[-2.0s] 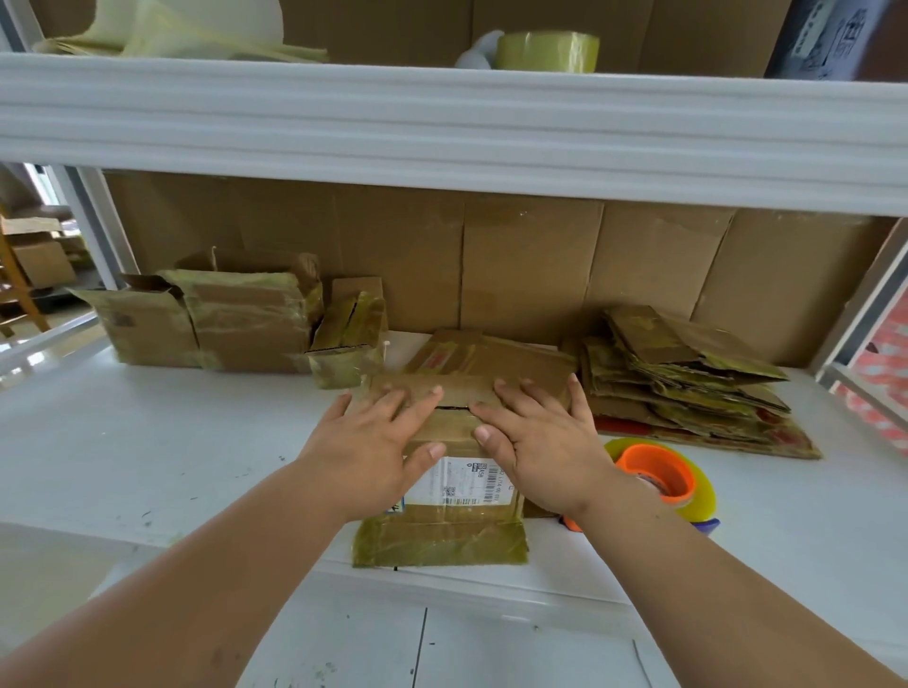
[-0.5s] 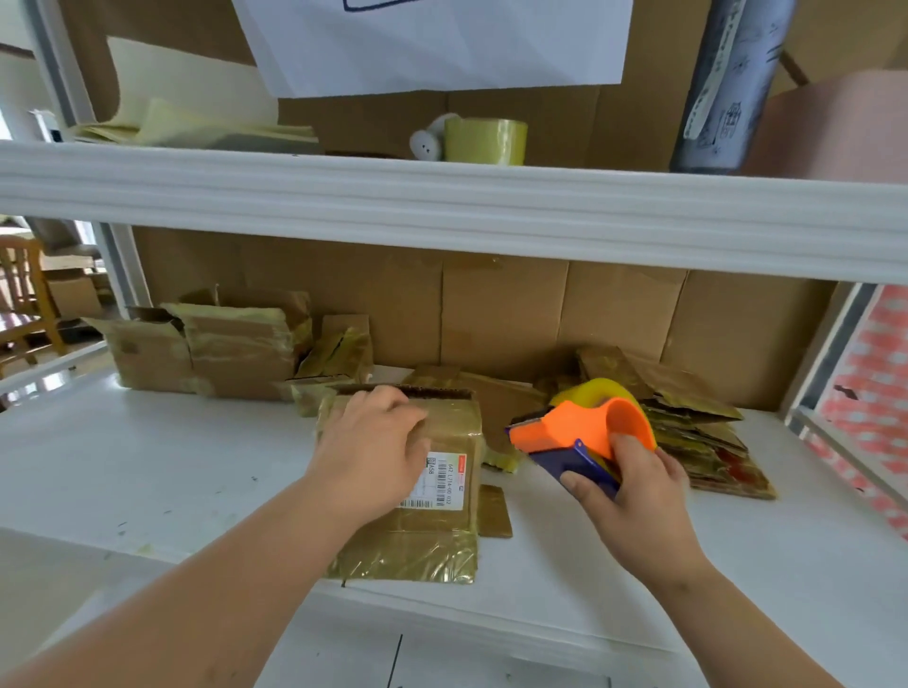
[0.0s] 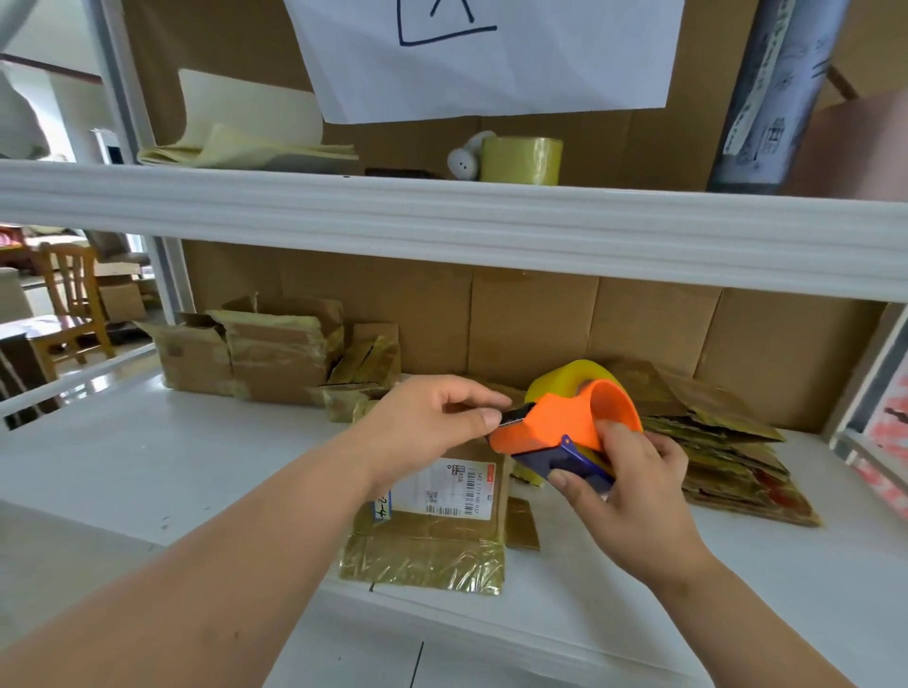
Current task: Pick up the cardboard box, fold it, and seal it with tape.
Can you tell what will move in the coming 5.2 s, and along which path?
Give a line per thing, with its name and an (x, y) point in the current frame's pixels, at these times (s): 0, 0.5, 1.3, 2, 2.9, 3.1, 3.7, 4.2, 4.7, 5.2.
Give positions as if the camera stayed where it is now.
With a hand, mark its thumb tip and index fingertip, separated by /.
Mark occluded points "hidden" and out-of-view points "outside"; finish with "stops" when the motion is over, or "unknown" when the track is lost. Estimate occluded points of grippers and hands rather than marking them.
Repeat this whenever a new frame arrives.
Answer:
orange and blue tape dispenser with tape roll: (567, 426) (537, 428) (460, 369) (518, 368) (536, 388) (540, 399) (532, 417) (524, 415) (518, 416) (518, 419)
left hand: (494, 413)/(515, 397) (480, 392)/(482, 398) (398, 347)/(402, 345) (343, 349)/(344, 348) (361, 363)/(369, 367) (364, 376)/(368, 382) (360, 406)/(356, 406) (357, 427)/(350, 430) (364, 432)/(359, 454) (397, 372)/(391, 352)
right hand: (551, 467)/(579, 442) (531, 463)/(555, 441) (458, 353)/(497, 370) (499, 329)/(530, 359) (500, 350)/(539, 379) (505, 361)/(544, 387) (490, 385)/(537, 407) (482, 389)/(524, 408) (482, 395)/(522, 409) (485, 401)/(533, 415)

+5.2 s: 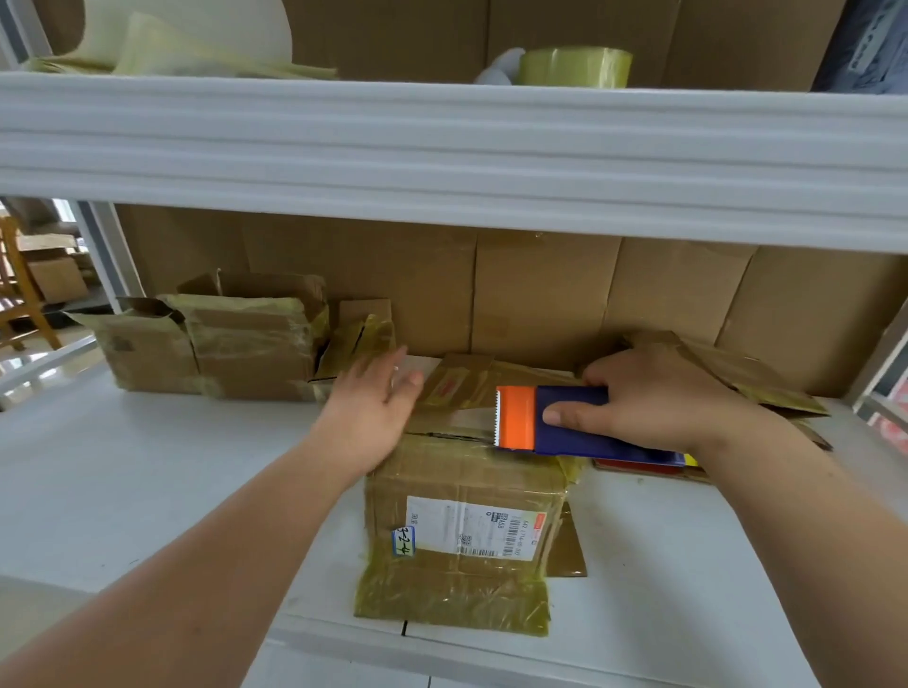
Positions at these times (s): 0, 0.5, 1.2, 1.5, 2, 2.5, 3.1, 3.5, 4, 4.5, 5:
small cardboard box with shipping label: (461, 511) (471, 508) (483, 507) (492, 507) (483, 508) (482, 509) (480, 511) (481, 511) (479, 512) (479, 506) (488, 514)
orange and blue tape dispenser with tape roll: (585, 428) (592, 429) (688, 458) (665, 469) (674, 473) (683, 478) (634, 469) (646, 492) (655, 467) (622, 471) (657, 519)
left hand: (415, 370)/(401, 341) (497, 508)/(463, 376) (496, 511)/(486, 397) (498, 510)/(497, 410) (527, 512)/(506, 403) (520, 510)/(508, 405) (527, 513)/(507, 403) (524, 513)/(508, 405) (523, 512)/(506, 403) (521, 514)/(507, 401) (525, 506)/(547, 429)
right hand: (538, 405)/(595, 418) (554, 411)/(603, 422) (666, 428)/(683, 450) (631, 448)/(659, 466) (653, 436)/(637, 446) (658, 456)/(672, 470) (571, 439)/(610, 450) (567, 441)/(595, 447) (608, 448)/(654, 458) (575, 450)/(624, 459) (627, 526)/(663, 509)

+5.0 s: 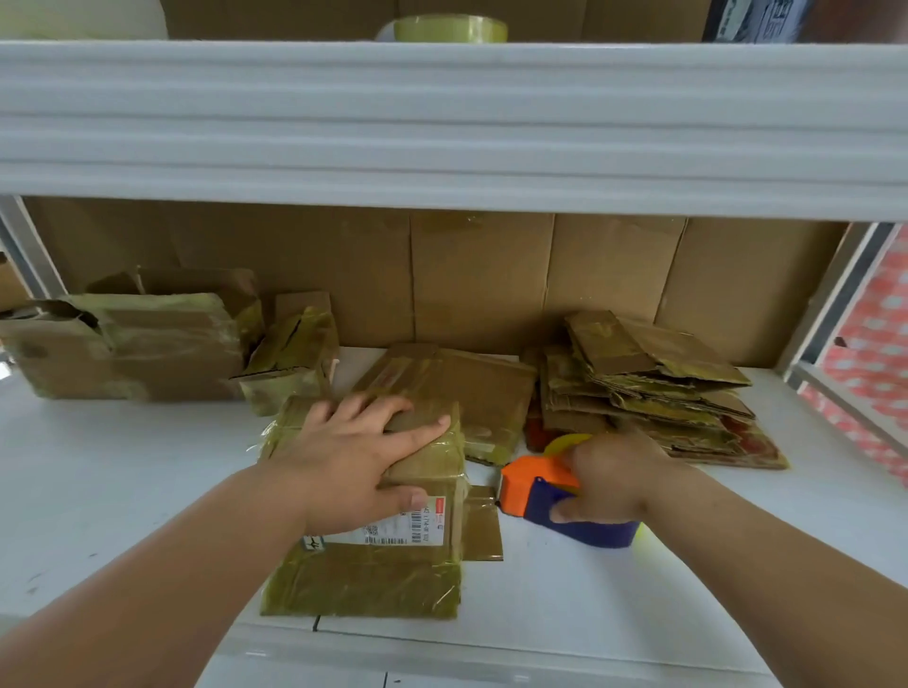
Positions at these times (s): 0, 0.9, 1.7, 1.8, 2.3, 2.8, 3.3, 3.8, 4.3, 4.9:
small cardboard box with shipping label: (369, 504) (367, 503) (354, 479) (351, 485) (361, 493) (360, 494) (362, 492) (357, 505) (350, 510) (350, 510)
orange and blue tape dispenser with tape roll: (570, 496) (586, 486) (586, 486) (586, 486) (586, 486) (586, 486) (568, 484) (543, 484) (497, 476) (473, 497)
left hand: (431, 492)/(454, 415) (426, 487)/(424, 401) (306, 443)/(316, 394) (295, 433)/(314, 397) (358, 514)/(351, 415) (344, 504)/(350, 414) (341, 452)/(347, 405) (372, 434)/(390, 418) (423, 436)/(444, 424) (397, 418)/(399, 435)
right hand: (544, 505)/(582, 486) (423, 512)/(453, 421) (401, 463)/(429, 453) (391, 467)/(410, 420) (375, 498)/(382, 451) (372, 490)/(384, 438) (552, 523)/(585, 492) (555, 505)/(571, 503) (511, 496)/(529, 485) (493, 460)/(519, 470)

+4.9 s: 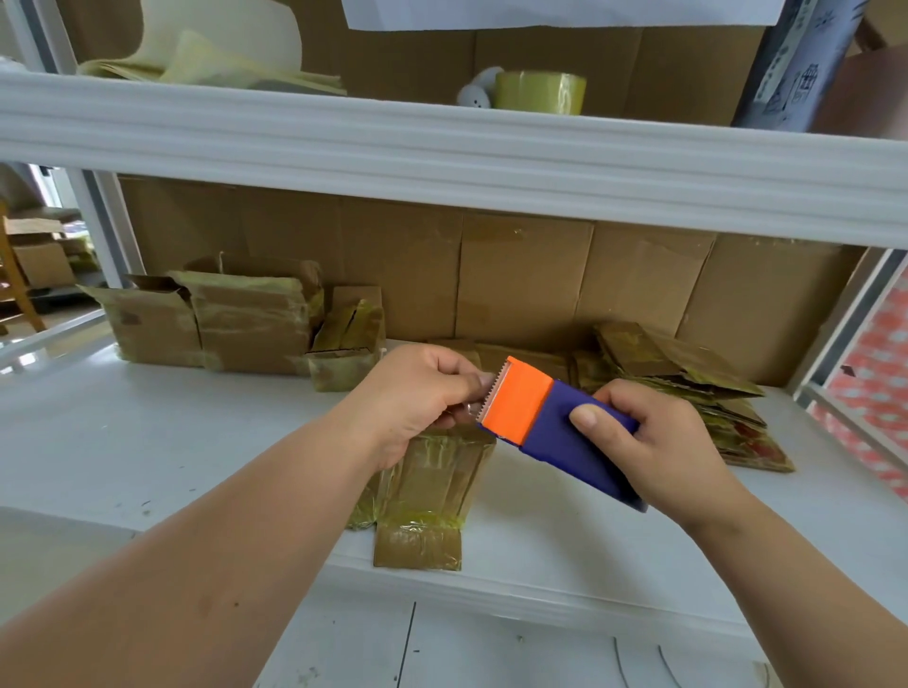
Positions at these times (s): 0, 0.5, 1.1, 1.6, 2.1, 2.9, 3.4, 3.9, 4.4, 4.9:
small cardboard box with shipping label: (428, 471) (428, 471) (428, 471) (428, 471) (428, 471) (431, 450) stops
orange and blue tape dispenser with tape roll: (560, 430) (556, 418) (596, 446) (595, 455) (555, 456) (569, 452) (582, 454) (571, 463) (580, 467) (571, 470)
left hand: (485, 380)/(490, 391) (436, 348)/(440, 359) (370, 397)/(372, 407) (381, 427)/(380, 440) (365, 446)/(350, 472) (463, 439)/(450, 388) (465, 440)/(453, 391) (465, 439)/(455, 388) (466, 438)/(457, 389) (455, 451)/(445, 386)
right hand: (579, 403)/(585, 422) (561, 404)/(568, 409) (577, 420)/(614, 442) (564, 421)/(595, 448) (527, 426)/(557, 452) (551, 424)/(585, 456) (543, 438)/(584, 454) (504, 424)/(554, 442) (511, 418)/(548, 435) (546, 450)/(583, 465)

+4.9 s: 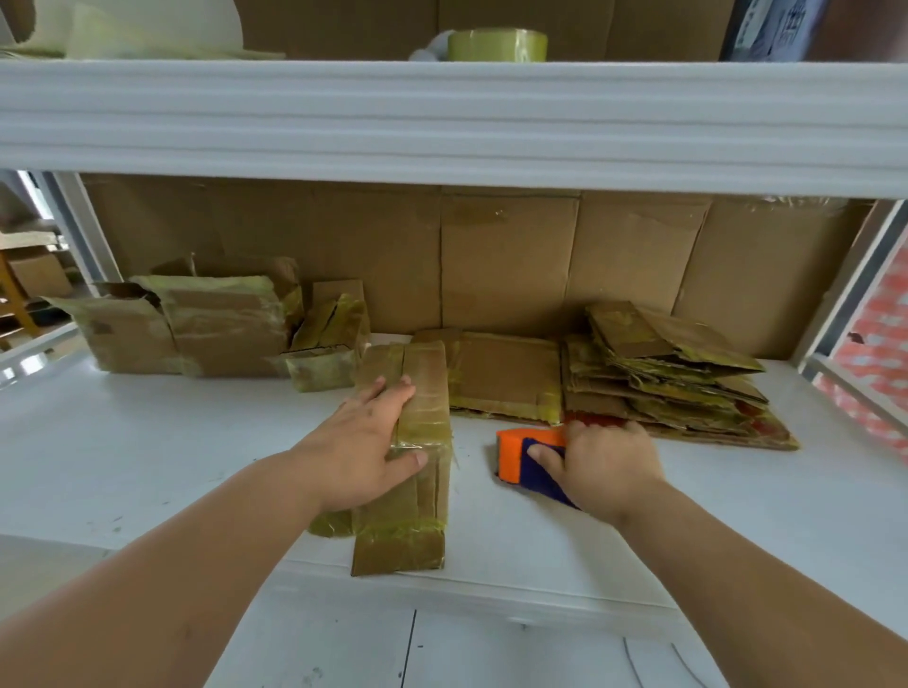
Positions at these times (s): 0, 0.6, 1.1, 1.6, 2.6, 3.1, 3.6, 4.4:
small cardboard box with shipping label: (404, 454) (399, 456) (393, 451) (389, 451) (358, 445) (365, 444) (355, 444) (355, 442)
left hand: (429, 450)/(418, 381) (420, 455)/(415, 402) (339, 449)/(354, 408) (366, 450)/(366, 409) (393, 440)/(346, 378) (318, 478)/(363, 383) (274, 430)/(348, 376) (380, 453)/(362, 372)
right hand: (530, 443)/(570, 456) (429, 448)/(454, 456) (430, 447)/(471, 466) (428, 441)/(477, 472) (405, 456)/(393, 466) (457, 425)/(463, 357) (452, 414)/(442, 369) (381, 470)/(397, 386)

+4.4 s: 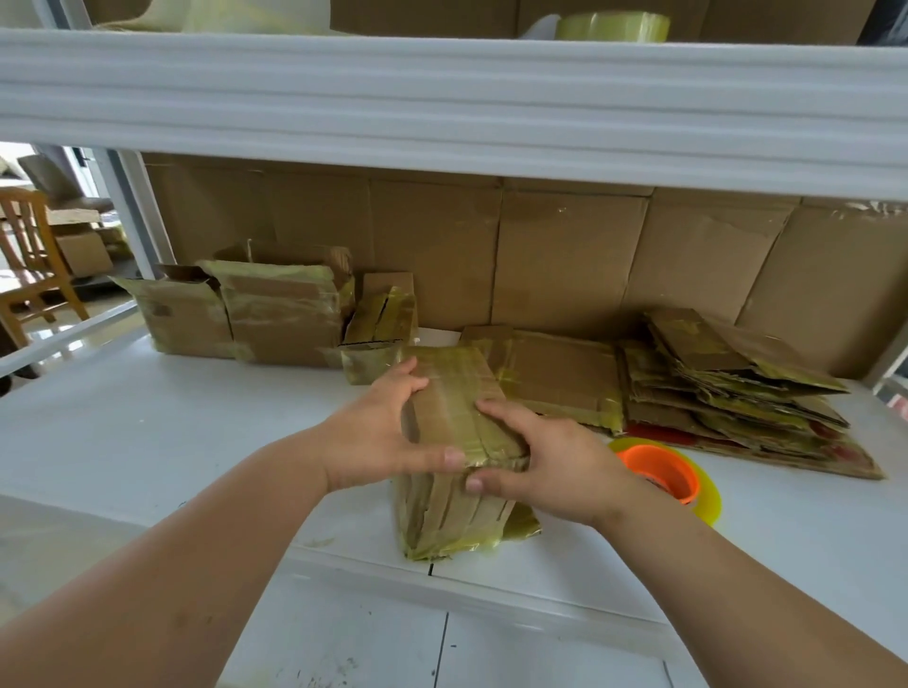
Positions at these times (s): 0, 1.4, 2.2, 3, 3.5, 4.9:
small cardboard box with shipping label: (457, 451) (461, 498) (488, 561) stops
orange and blue tape dispenser with tape roll: (661, 479) (617, 464) (659, 528) (645, 488) (685, 487) (644, 454)
left hand: (468, 461)/(434, 371) (475, 412)/(480, 389) (538, 419)/(548, 427) (482, 379)/(493, 390) (339, 365)/(349, 371) (334, 455)/(340, 468)
right hand: (463, 478)/(473, 389) (601, 480)/(611, 457) (629, 483)/(621, 484) (590, 456)/(596, 426) (612, 450)/(647, 447) (572, 403)/(619, 425)

